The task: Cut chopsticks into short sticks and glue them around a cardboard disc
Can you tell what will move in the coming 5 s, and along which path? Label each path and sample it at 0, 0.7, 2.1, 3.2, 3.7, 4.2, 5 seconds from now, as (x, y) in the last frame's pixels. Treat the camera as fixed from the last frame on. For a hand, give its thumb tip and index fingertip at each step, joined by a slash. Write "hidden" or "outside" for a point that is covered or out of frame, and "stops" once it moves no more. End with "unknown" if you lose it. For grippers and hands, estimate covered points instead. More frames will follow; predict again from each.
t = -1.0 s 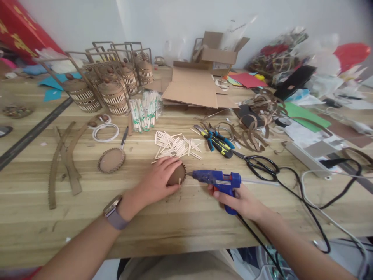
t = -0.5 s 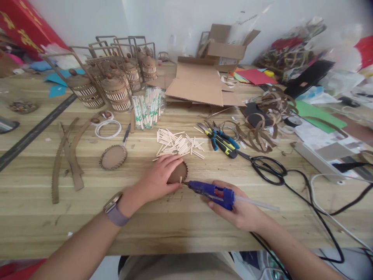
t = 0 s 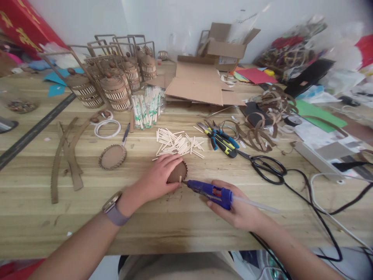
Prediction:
blue hot glue gun: (216, 194) (215, 195) (215, 196) (217, 185) stops
round cardboard disc with rim: (177, 172) (177, 173) (177, 172) (177, 172) (175, 166) (177, 160) (177, 160)
short wooden stick: hidden hidden hidden hidden (191, 145) (184, 166) (182, 167)
left hand: (180, 182)/(185, 160) (179, 181)/(185, 160) (180, 182)/(185, 160) (179, 184)/(184, 159) (178, 177)/(183, 154) (181, 172)/(184, 149) (181, 172)/(185, 150)
right hand: (210, 200)/(205, 195) (208, 199)/(206, 200) (208, 200)/(207, 201) (193, 149)/(193, 151) (193, 150)/(192, 150) (186, 166)/(186, 166) (185, 167)/(185, 168)

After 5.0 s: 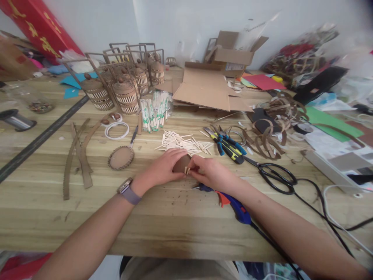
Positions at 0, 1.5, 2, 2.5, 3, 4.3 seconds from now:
blue hot glue gun: (223, 194) (225, 187) (271, 175) (232, 178) (224, 181) (221, 182)
right hand: (191, 171)/(191, 172) (227, 193)/(239, 201) (247, 188)/(249, 183) (217, 181)/(214, 177) (212, 185)/(210, 182) (209, 185)/(210, 186)

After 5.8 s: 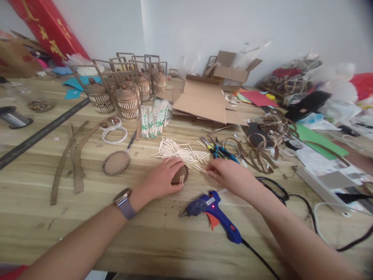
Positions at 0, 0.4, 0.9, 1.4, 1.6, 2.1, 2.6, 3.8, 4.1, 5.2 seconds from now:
blue hot glue gun: (211, 205) (211, 205) (211, 205) (211, 205) (211, 205) (211, 205) (211, 205) (225, 176) (219, 184) (215, 188)
short wooden stick: hidden (197, 165) (187, 176) (185, 179) stops
right hand: (209, 173)/(211, 178) (202, 167)/(199, 169) (192, 178)/(190, 180) (188, 179)/(187, 182) (189, 179)/(188, 182) (188, 180)/(187, 183) (197, 182)/(200, 184) (213, 183)/(211, 188) (209, 191)/(214, 200) (208, 193)/(206, 196)

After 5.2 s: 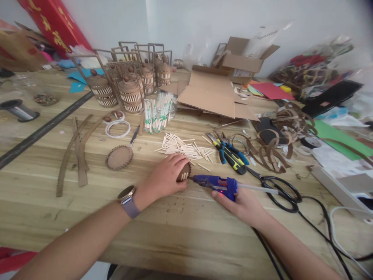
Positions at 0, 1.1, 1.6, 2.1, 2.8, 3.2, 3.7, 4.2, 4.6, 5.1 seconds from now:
blue hot glue gun: (220, 186) (219, 187) (216, 206) (211, 204) (211, 204) (211, 204) (211, 204) (211, 204) (211, 204) (214, 202)
short wooden stick: hidden hidden hidden (203, 165) (191, 171) (188, 175) (187, 175) (188, 175) (184, 175) (183, 176)
right hand: (213, 191)/(211, 194) (211, 188)/(207, 188) (214, 207)/(226, 239) (209, 169)/(206, 168) (195, 174)/(193, 176) (192, 175)/(189, 177) (191, 176)/(188, 178) (190, 177)/(188, 179) (206, 178)/(212, 184) (227, 220)/(228, 219)

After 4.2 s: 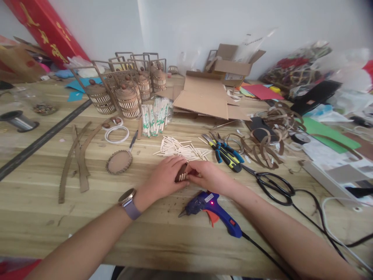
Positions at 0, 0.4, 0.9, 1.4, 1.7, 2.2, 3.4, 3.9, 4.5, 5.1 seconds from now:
blue hot glue gun: (210, 202) (210, 202) (213, 201) (236, 169) (222, 167) (218, 180) (215, 182) (215, 181) (226, 172) (207, 196)
left hand: (189, 182)/(190, 163) (182, 181)/(187, 162) (181, 179)/(186, 160) stops
right hand: (189, 177)/(187, 179) (203, 177)/(210, 183) (226, 217)/(227, 216) (228, 184)/(224, 181) (211, 177)/(210, 176) (208, 184)/(202, 181) (206, 185)/(199, 181) (205, 185)/(199, 180) (213, 175)/(212, 182) (208, 178)/(221, 186)

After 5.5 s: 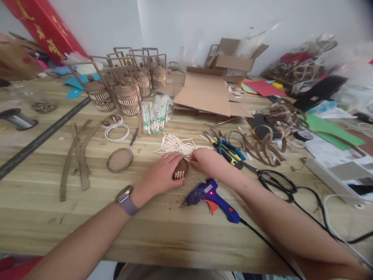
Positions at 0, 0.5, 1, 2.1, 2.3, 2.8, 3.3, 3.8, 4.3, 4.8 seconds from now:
blue hot glue gun: (208, 193) (208, 193) (208, 193) (208, 193) (208, 193) (208, 193) (244, 180) (226, 177) (219, 186) (217, 187)
short wooden stick: (189, 159) (193, 161) (187, 173) (185, 174) (185, 174) (185, 173) (184, 177) stops
right hand: (193, 161)/(194, 165) (198, 159)/(192, 162) (190, 172)/(186, 172) (189, 172)/(182, 173) (189, 172)/(182, 173) (212, 196)/(218, 194) (230, 197)/(229, 190) (214, 185)/(217, 190) (208, 192)/(206, 192) (207, 192)/(203, 191)

